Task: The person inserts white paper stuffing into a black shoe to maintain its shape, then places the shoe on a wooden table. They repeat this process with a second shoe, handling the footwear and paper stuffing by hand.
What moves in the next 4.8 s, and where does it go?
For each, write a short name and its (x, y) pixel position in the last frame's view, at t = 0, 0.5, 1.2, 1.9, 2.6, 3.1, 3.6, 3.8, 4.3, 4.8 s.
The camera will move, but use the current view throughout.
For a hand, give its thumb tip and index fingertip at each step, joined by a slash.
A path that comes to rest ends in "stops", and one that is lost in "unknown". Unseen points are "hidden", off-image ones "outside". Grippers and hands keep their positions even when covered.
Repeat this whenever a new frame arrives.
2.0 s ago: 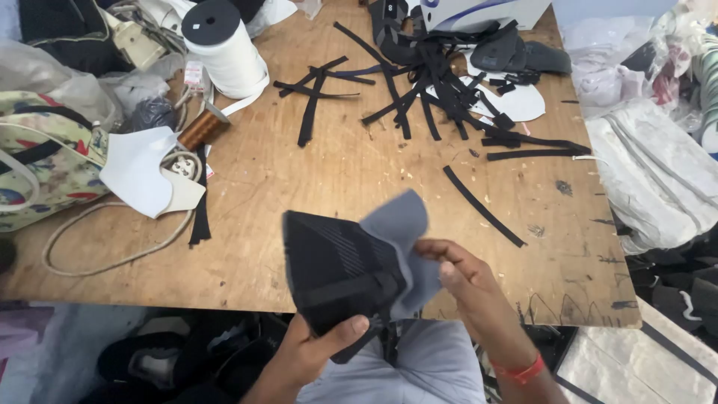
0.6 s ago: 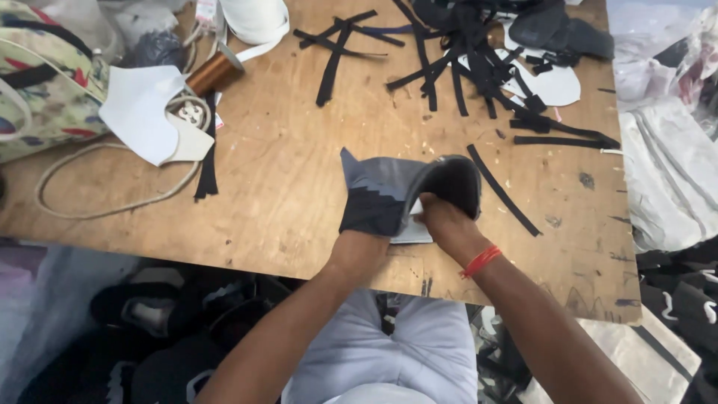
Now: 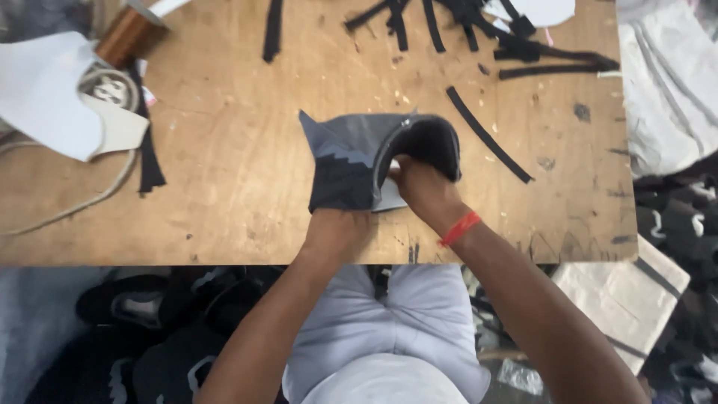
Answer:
black and grey shoe upper: (379, 155) (371, 129) (383, 135) (373, 184) (365, 132) (369, 175) (371, 174) (367, 170) (383, 162) (385, 172)
left hand: (363, 213)/(362, 181) (392, 194)/(375, 173) (386, 204)/(376, 181) (391, 201)/(391, 178) (367, 177)/(370, 164) (363, 228)/(373, 209) (367, 199)/(370, 174) (358, 205)/(363, 181) (383, 180)/(385, 157) (383, 202)/(392, 181)
right hand: (392, 172)/(400, 170) (367, 169)/(374, 168) (388, 169)/(392, 165) (393, 196)/(375, 171) (395, 214)/(380, 188) (378, 196)/(372, 179) (392, 205)/(378, 182) (389, 208)/(371, 175) (393, 193)/(383, 168) (413, 180)/(398, 158)

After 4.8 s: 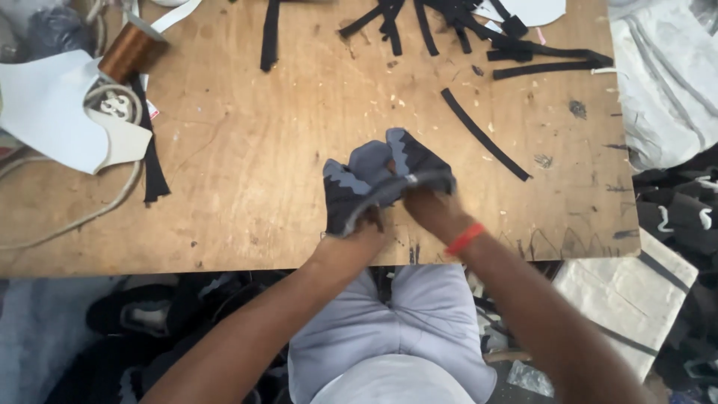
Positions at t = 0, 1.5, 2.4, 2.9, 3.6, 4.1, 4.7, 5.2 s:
black and grey shoe upper: (381, 180) (336, 192) (337, 172) (335, 183) (340, 198) (327, 205) (365, 195) (410, 183)
left hand: (380, 209)/(388, 188) (351, 219)/(352, 177) (359, 174)/(365, 151) (351, 172)/(352, 160) (342, 215)/(347, 188) (351, 263)/(348, 237) (365, 228)/(354, 192) (365, 197)/(369, 180)
right hand: (410, 186)/(394, 165) (369, 202)/(358, 186) (371, 203)/(368, 195) (371, 205)/(364, 193) (357, 254)/(358, 218) (332, 246)/(321, 228) (378, 296)/(371, 284) (394, 203)/(386, 169)

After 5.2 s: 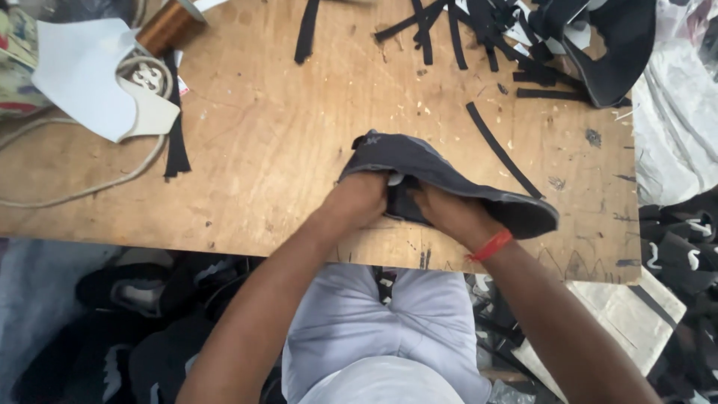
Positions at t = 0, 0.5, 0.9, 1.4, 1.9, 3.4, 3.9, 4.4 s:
black and grey shoe upper: (606, 45) (606, 45) (606, 45) (606, 45) (606, 45) (606, 45) (606, 45) (664, 27)
left hand: (384, 190)/(389, 173) (392, 191)/(388, 179) (395, 194)/(395, 175) (389, 211)/(395, 189) (394, 225)/(404, 193) (444, 228)/(498, 206) (277, 232)/(294, 198) unknown
right hand: (416, 196)/(412, 163) (423, 195)/(412, 161) (417, 173)/(416, 156) (428, 187)/(416, 164) (429, 200)/(425, 181) (392, 213)/(395, 182) (585, 69)/(559, 72) (597, 52)/(577, 50)

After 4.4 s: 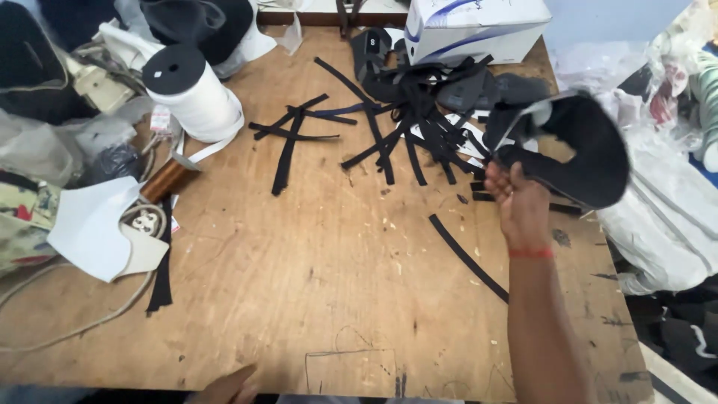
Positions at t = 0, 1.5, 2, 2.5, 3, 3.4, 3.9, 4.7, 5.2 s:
black and grey shoe upper: (561, 144) (325, 309) (309, 307) (345, 267) (351, 260) (351, 257) (356, 228) (372, 281) (367, 282)
right hand: (514, 166)/(499, 165) (378, 325)/(377, 316) (293, 381)/(274, 357) (365, 300)/(347, 272) (356, 291)/(357, 276) (359, 276)/(361, 274) (353, 257)/(354, 251) (364, 300)/(363, 300) (364, 300)/(364, 302)

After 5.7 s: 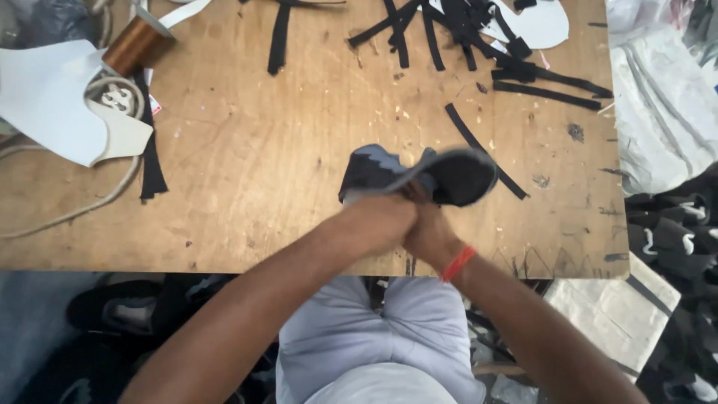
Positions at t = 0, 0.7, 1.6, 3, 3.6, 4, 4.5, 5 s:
black and grey shoe upper: (413, 177) (368, 178) (376, 166) (384, 191) (400, 196) (338, 195) (339, 209) (339, 202)
black and grey shoe upper: hidden hidden hidden (362, 164) (362, 164) (251, 119) (240, 114) (240, 114)
left hand: (390, 216)/(391, 215) (355, 237)/(364, 220) (368, 203)/(375, 186) (370, 247)/(375, 227) (400, 283)/(406, 276) (334, 205)/(340, 188) (342, 229)/(358, 194) (351, 209)/(360, 189)
right hand: (397, 217)/(387, 204) (394, 220)/(382, 187) (390, 214)/(385, 189) (399, 211)/(385, 199) (370, 225)/(373, 205) (372, 233)/(373, 218) (381, 225)/(383, 215) (378, 217)/(380, 215)

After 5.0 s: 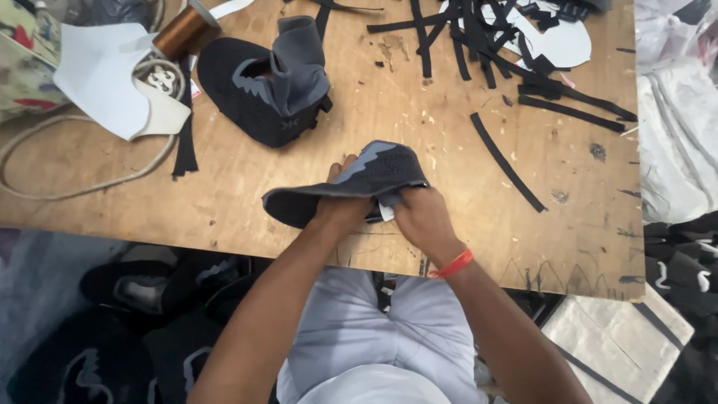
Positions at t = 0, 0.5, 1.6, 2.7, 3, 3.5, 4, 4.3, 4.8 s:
black and grey shoe upper: (357, 184) (364, 176) (370, 193) (366, 187) (361, 188) (311, 180) (376, 181) (382, 178) (401, 177)
left hand: (367, 192)/(378, 174) (372, 184)/(380, 169) (373, 240)/(380, 189) (396, 263)/(375, 226) (392, 259)/(372, 225) (378, 226)/(354, 180) (339, 204)/(337, 182) (353, 196)/(352, 170) (369, 193)/(367, 180)
right hand: (395, 201)/(396, 199) (393, 207)/(394, 200) (372, 242)/(380, 202) (367, 209)/(359, 183) (360, 221)/(354, 196) (376, 181)/(372, 166) (370, 204)/(351, 179) (378, 188)/(365, 173) (387, 186)/(391, 163)

